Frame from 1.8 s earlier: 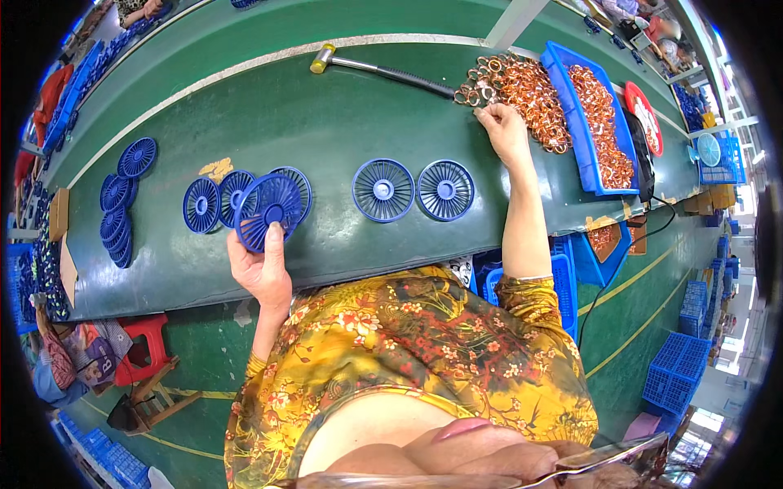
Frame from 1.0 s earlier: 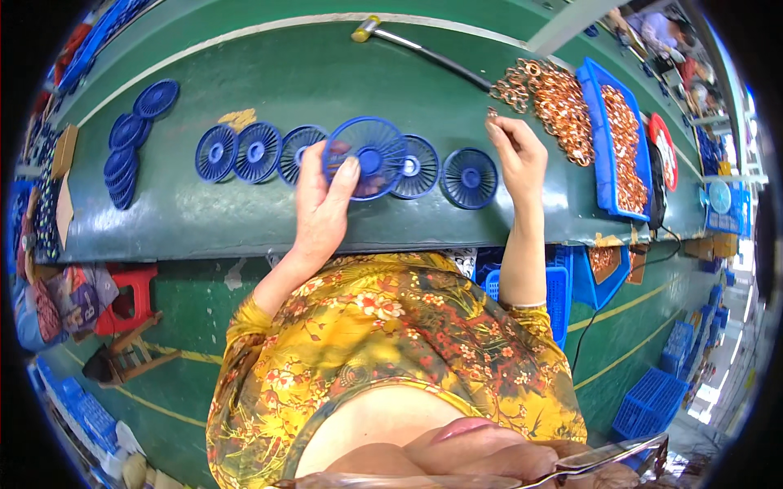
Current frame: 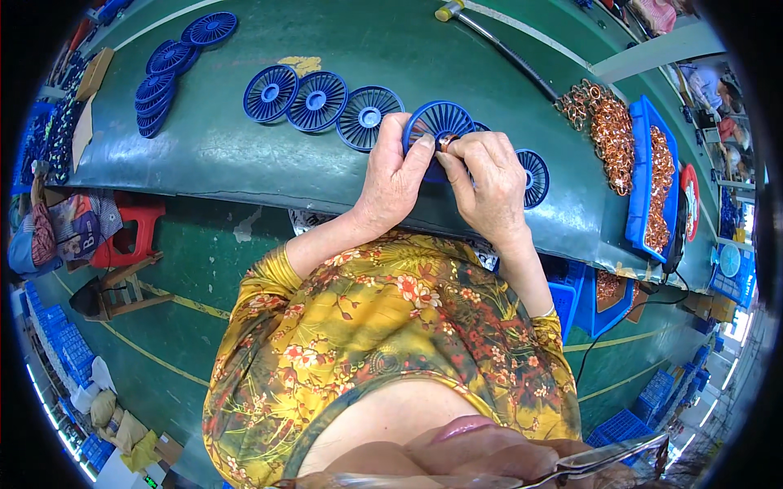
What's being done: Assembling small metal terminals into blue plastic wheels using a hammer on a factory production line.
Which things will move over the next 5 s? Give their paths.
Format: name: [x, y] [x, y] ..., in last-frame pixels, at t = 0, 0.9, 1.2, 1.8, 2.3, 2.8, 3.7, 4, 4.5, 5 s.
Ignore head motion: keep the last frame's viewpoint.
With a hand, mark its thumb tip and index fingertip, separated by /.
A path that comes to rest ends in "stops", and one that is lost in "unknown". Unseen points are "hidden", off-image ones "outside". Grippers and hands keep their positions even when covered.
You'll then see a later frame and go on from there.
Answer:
blue plastic wheel: [439, 141] [440, 154] [442, 171] [451, 183] [418, 156] [424, 170] [251, 89] stops
copper ring: [447, 142] hidden hidden [452, 196] [423, 163] [427, 171] hidden hidden hidden hidden
left hand: [425, 139]/[419, 128] [437, 144]/[433, 122] [450, 173]/[448, 141] [452, 199]/[450, 146] [415, 164]/[405, 121] [417, 164]/[424, 143] [255, 96]/[246, 77] [226, 84]/[206, 73] [227, 19]/[192, 9] [211, 34]/[194, 31]
right hand: [445, 155]/[455, 151] [440, 178]/[446, 167] [447, 185]/[450, 158] [457, 186]/[452, 138] [480, 145]/[483, 107] [429, 184]/[434, 159] [575, 122]/[580, 130] [581, 136]/[583, 139] [577, 149]/[585, 155] [564, 159]/[572, 157]

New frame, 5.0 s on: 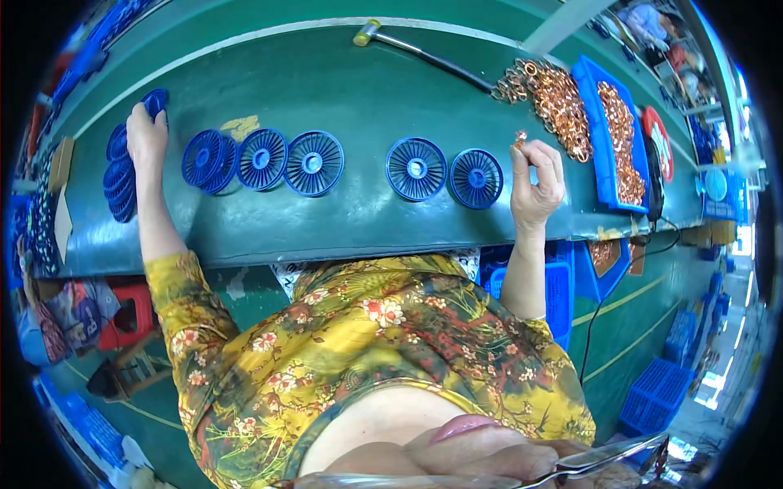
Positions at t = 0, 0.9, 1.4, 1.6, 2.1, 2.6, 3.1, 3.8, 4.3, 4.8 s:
yellow-tipped hammer: [418, 51] [418, 51] [418, 51] [418, 51] [418, 51] [418, 51] [418, 51] [418, 51] [418, 56] [530, 114]
blue plastic wheel: hidden [397, 163] [402, 197] [405, 198] [411, 188] [411, 187] [402, 192] [299, 137] [161, 168] [172, 171]
copper ring: [520, 137] [404, 165] [411, 193] [414, 205] [416, 199] [415, 195] [406, 188] hidden hidden hidden
left hand: [160, 109]/[145, 109] [385, 174]/[376, 156] [399, 199]/[404, 161] [411, 198]/[403, 164] [413, 200]/[398, 163] [410, 194]/[399, 161] [383, 177]/[400, 165] [298, 146]/[273, 122] [167, 167]/[157, 156] [300, 144]/[287, 113]
right hand: [514, 150]/[520, 145] [400, 184]/[409, 177] [409, 213]/[404, 183] [416, 209]/[407, 179] [417, 184]/[418, 158] [412, 181]/[416, 160] [402, 202]/[410, 176] [442, 112]/[446, 90] [449, 77]/[455, 65] [543, 163]/[527, 150]

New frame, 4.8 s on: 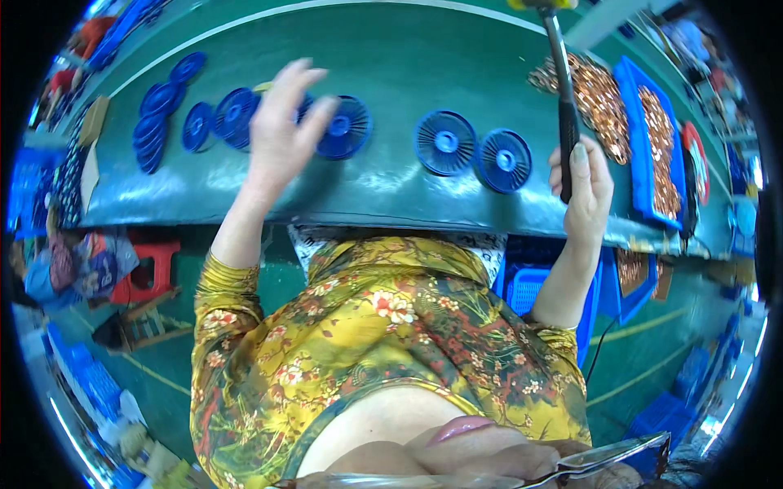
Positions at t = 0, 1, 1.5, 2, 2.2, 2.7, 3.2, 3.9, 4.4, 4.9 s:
yellow-tipped hammer: [565, 92] [535, 194] [552, 202] [496, 171] [481, 182] [530, 167] [417, 170] [484, 140] [382, 162] [411, 149]
blue plastic wheel: [232, 112] [232, 112] [232, 112] [232, 112] [232, 112] [232, 112] [232, 112] [232, 112] [232, 112] [267, 116]
blue plastic wheel: [290, 119] [290, 119] [290, 119] [290, 119] [290, 119] [290, 119] [290, 119] [355, 147] [359, 146] [383, 48]
blue plastic wheel: [340, 127] [340, 127] [340, 127] [340, 127] [340, 127] [385, 147] [391, 146] [417, 83] stops
blue plastic wheel: [445, 142] [445, 142] [456, 146] [453, 144] [474, 114] stops
left hand: [328, 106]/[317, 76] [505, 194]/[522, 107] [452, 182]/[467, 93] [458, 178]/[461, 83] [421, 171]/[434, 71] [396, 184]/[404, 87] [407, 184]/[375, 72] [372, 183]/[343, 83] [350, 164]/[283, 78] [297, 144]/[249, 76]
right hand: [577, 147]/[562, 135] [564, 257]/[574, 232] [564, 270]/[571, 241] [526, 233]/[531, 204] [522, 244]/[522, 217] [553, 241]/[553, 207] [488, 216]/[485, 185] [515, 215]/[510, 182] [465, 197]/[459, 170] [480, 180]/[478, 162]

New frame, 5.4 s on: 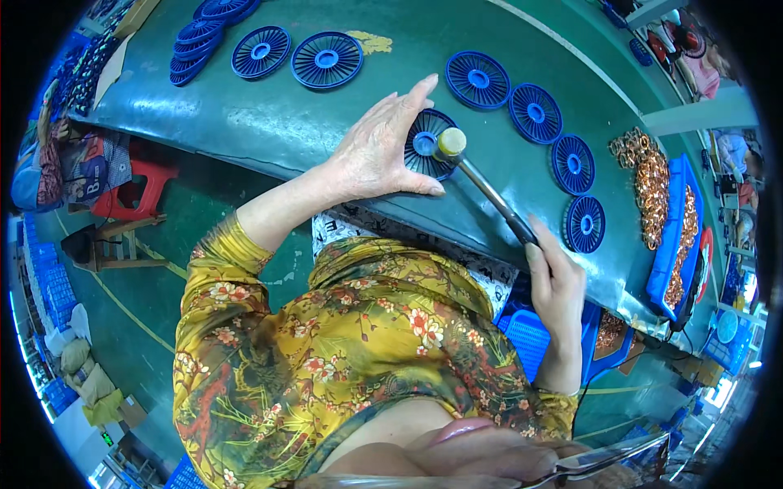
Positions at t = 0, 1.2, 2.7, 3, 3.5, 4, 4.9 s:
yellow-tipped hammer: [492, 196] [482, 151] [404, 123] [565, 194] [528, 111] [549, 11] [560, 111]
blue plastic wheel: [426, 144] [502, 105] [502, 105] [502, 105] [502, 105] hidden hidden
blue plastic wheel: [327, 60] [389, 127] [439, 69] [439, 69] [468, 23] outside outside
blue plastic wheel: [585, 225] [585, 225] [585, 225] [585, 225] [577, 139] hidden hidden
blue plastic wheel: [261, 53] [261, 53] [355, 112] [366, 121] [474, 82] outside outside
left hand: [436, 193]/[434, 76] [400, 166]/[377, 58] [368, 148]/[340, 53] [370, 170]/[362, 70] [467, 117]/[485, 61] [477, 4]/outside [327, 17]/[310, 0]
right hand: [532, 250]/[536, 220] [515, 219]/[519, 188] [468, 178]/[469, 155] [556, 232]/[574, 235] [548, 152]/[571, 153] [562, 47]/[577, 61] [577, 150]/[597, 162]

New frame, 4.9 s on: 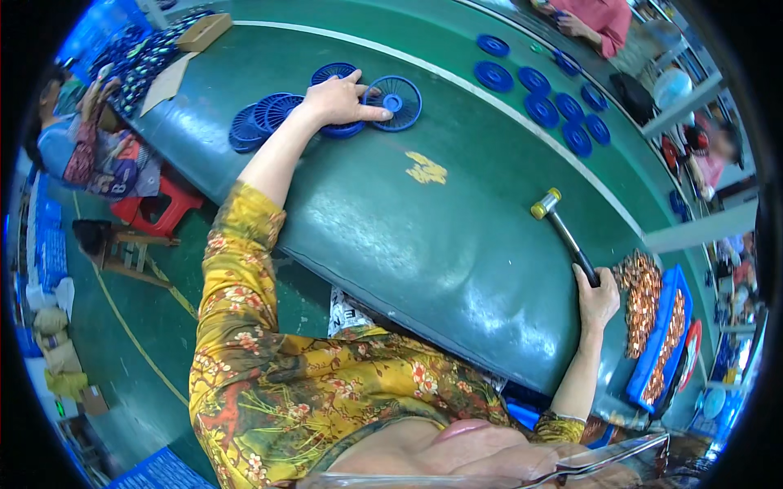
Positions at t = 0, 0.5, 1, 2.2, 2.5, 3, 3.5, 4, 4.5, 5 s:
yellow-tipped hammer: [569, 238] [589, 289] stops
blue plastic wheel: [393, 103] [416, 109] [478, 275] [540, 324] [543, 348] [544, 329] [537, 310] stops
blue plastic wheel: hidden hidden [347, 130] [347, 130] [347, 130] [347, 130] [347, 130] [345, 155] [426, 213] [502, 296]
blue plastic wheel: hidden [307, 136] [307, 136] [307, 136] [307, 136] [307, 136] [307, 136] [300, 152] [305, 184] [305, 184]
copper ring: hidden hidden [618, 276] [525, 311] [522, 332] hidden hidden hidden hidden hidden
copper ring: hidden hidden hidden hidden hidden hidden [610, 294] [618, 302] [592, 321] [560, 342]
left hand: [384, 119]/[368, 91] [390, 110]/[388, 91] [435, 278]/[453, 234] [514, 306]/[518, 275] [522, 329]/[527, 297] [514, 329]/[542, 310] [444, 162]/[437, 120] [353, 150]/[335, 112] [443, 227]/[427, 216] [511, 291]/[506, 290]
right hand: [578, 267]/[594, 277] [614, 280]/[622, 280] [613, 277]/[614, 281] [516, 320]/[532, 315] [510, 341]/[530, 328] [592, 292]/[605, 280] [621, 285]/[619, 294] [607, 306]/[614, 309] [549, 316]/[555, 326] [541, 349]/[558, 344]

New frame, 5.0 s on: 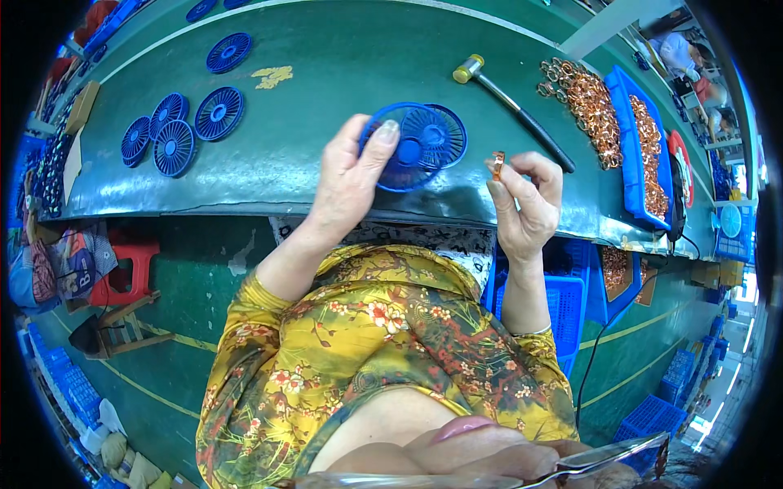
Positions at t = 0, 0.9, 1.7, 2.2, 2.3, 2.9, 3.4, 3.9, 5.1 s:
blue plastic wheel: [405, 147] [443, 164] [438, 163] [441, 206] [440, 215] [380, 112] [371, 114] stops
blue plastic wheel: [219, 114] [219, 114] [219, 114] [219, 114] [219, 114] [219, 114] [222, 107] [215, 103] [423, 183]
copper ring: [498, 165] [465, 172] [447, 163] hidden hidden hidden hidden hidden hidden
left hand: [393, 127]/[398, 134] [424, 137]/[430, 145] [426, 152]/[427, 144] [449, 194]/[450, 171] [449, 205]/[451, 178] [391, 130]/[389, 96] [243, 106]/[217, 87] [218, 98]/[206, 93] [414, 170]/[420, 141]
right hand: [482, 183]/[495, 166] [455, 187]/[468, 177] [441, 179]/[449, 172] [442, 220]/[446, 182] [446, 223]/[443, 190] [542, 91]/[550, 97] [557, 94]/[557, 104] [541, 102]/[545, 100] [427, 190]/[419, 161]

